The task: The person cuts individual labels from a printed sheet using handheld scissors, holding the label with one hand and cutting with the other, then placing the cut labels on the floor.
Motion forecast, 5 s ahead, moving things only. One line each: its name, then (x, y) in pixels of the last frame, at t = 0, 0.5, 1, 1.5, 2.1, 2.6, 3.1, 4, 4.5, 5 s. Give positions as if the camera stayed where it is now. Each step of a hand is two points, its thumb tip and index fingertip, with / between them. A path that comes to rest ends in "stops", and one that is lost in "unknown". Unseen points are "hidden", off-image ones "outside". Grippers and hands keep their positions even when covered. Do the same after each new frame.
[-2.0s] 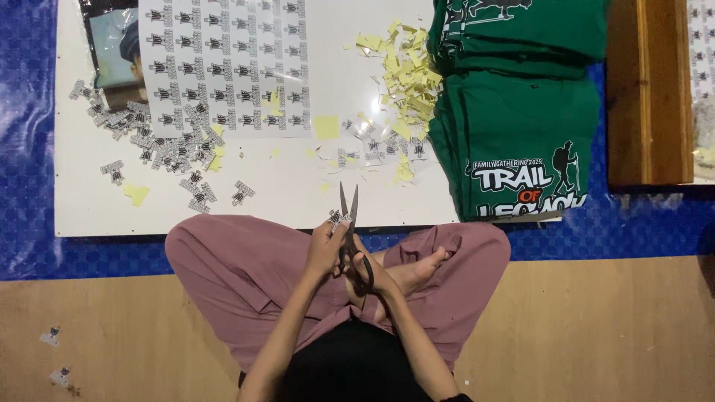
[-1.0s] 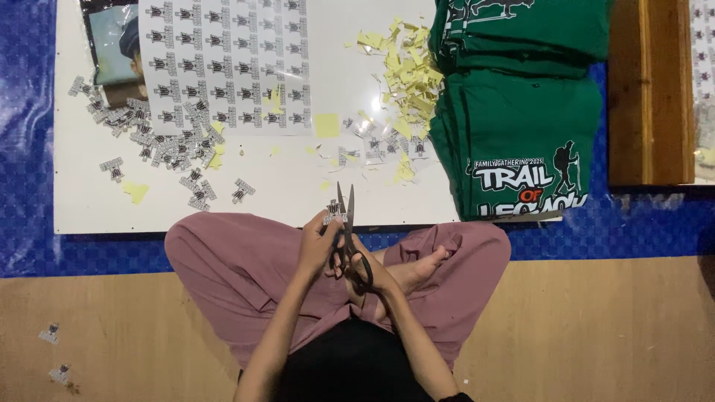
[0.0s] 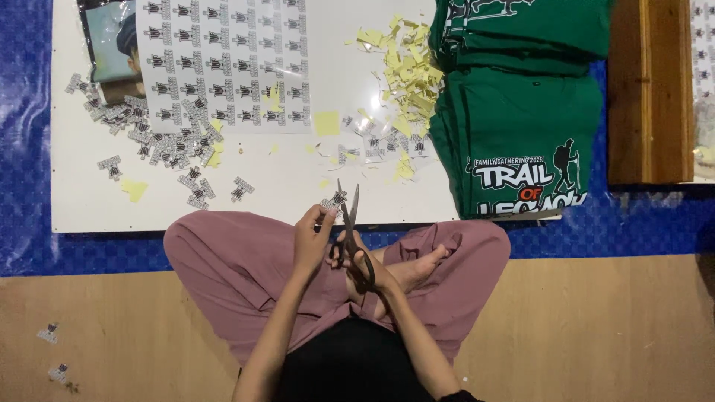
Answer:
right hand: (358, 250)/(330, 237) (347, 260)/(335, 245) (351, 257)/(331, 243) (354, 252)/(334, 240) (356, 257)/(334, 246) (349, 257)/(330, 244) (345, 260)/(328, 247) (355, 258)/(326, 249) stops

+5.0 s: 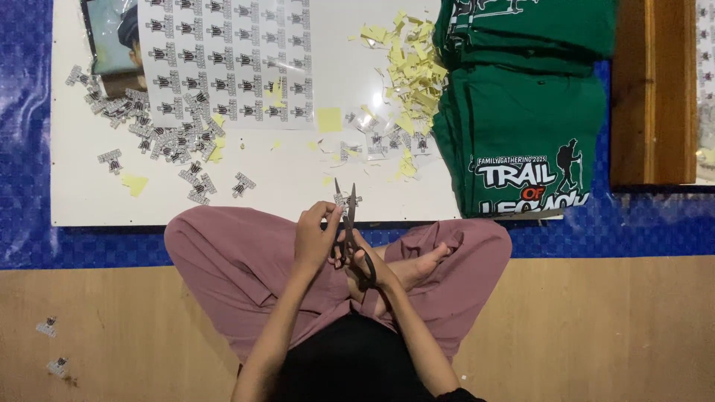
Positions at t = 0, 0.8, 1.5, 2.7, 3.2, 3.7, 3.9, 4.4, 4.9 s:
black-handled scissors: (347, 229) (348, 230) (346, 230) (348, 229) (351, 227) (299, 228) (287, 216) (379, 174) (405, 195)
small trimmed printed label: (346, 201) (346, 201) (344, 201) (340, 204) (341, 206) (300, 199) (285, 196) (250, 190) (250, 190)
left hand: (343, 208)/(340, 216) (342, 210)/(337, 216) (340, 209)/(337, 216) (340, 211)/(336, 223) (342, 215)/(340, 228) (459, 312)/(450, 314) (431, 287)/(427, 255) (269, 188)/(283, 188) (337, 193)/(322, 179)
right hand: (357, 255)/(331, 241) (356, 256)/(328, 243) (353, 257)/(329, 245) (355, 254)/(333, 245) (360, 248)/(338, 239) (302, 246)/(307, 220) (305, 234)/(295, 209) (364, 191)/(382, 174) (391, 194)/(410, 187)

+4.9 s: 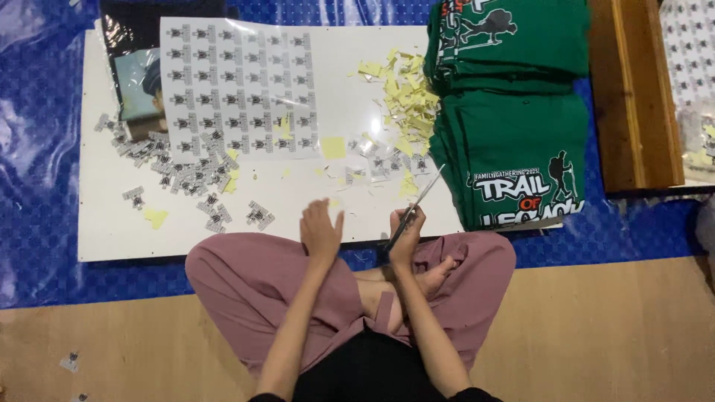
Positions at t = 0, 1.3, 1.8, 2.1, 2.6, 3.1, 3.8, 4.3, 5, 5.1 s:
black-handled scissors: (409, 212) (386, 208) (372, 221) (373, 242) (365, 242) (364, 243) (367, 241) (360, 244) (374, 238) (369, 246)
square printed label: (356, 175) (337, 202) (350, 235) (337, 219) (345, 224) (347, 223) (350, 225) (337, 220) stops
left hand: (345, 214)/(330, 202) (335, 213)/(330, 203) (357, 247)/(353, 246) (332, 230)/(328, 227) (343, 232)/(338, 232) (348, 229)/(341, 235) (349, 232)/(341, 241) (333, 228)/(329, 227) stops
right hand: (396, 212)/(413, 205) (367, 228)/(381, 210) (364, 238)/(368, 220) (353, 258)/(357, 246) (360, 264)/(350, 252) (360, 268)/(350, 252) (368, 269)/(351, 251) (363, 276)/(351, 258) (375, 266)/(356, 244) (369, 269)/(351, 248)

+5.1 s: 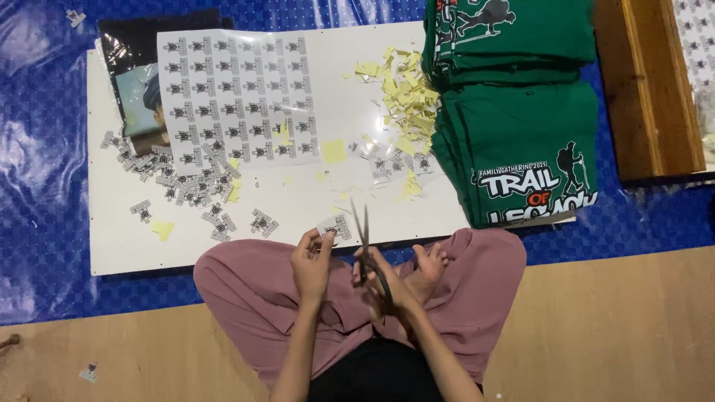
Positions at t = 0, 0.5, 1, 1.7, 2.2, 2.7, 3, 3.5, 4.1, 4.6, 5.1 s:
right hand: (366, 275)/(349, 253) (358, 281)/(347, 263) (361, 280)/(349, 262) (362, 282)/(350, 262) (361, 282)/(350, 262) (363, 283)/(350, 262) (361, 283)/(348, 264) (362, 285)/(347, 266) (371, 286)/(345, 264) (371, 288)/(343, 267) (369, 283)/(347, 263)

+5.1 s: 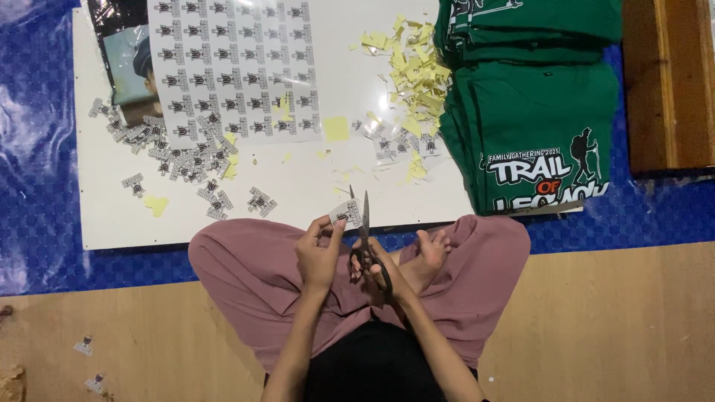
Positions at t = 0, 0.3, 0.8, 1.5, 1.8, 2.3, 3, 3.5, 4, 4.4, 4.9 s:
left hand: (342, 223)/(337, 219) (343, 222)/(339, 220) (343, 227)/(342, 230) (350, 223)/(349, 238) stops

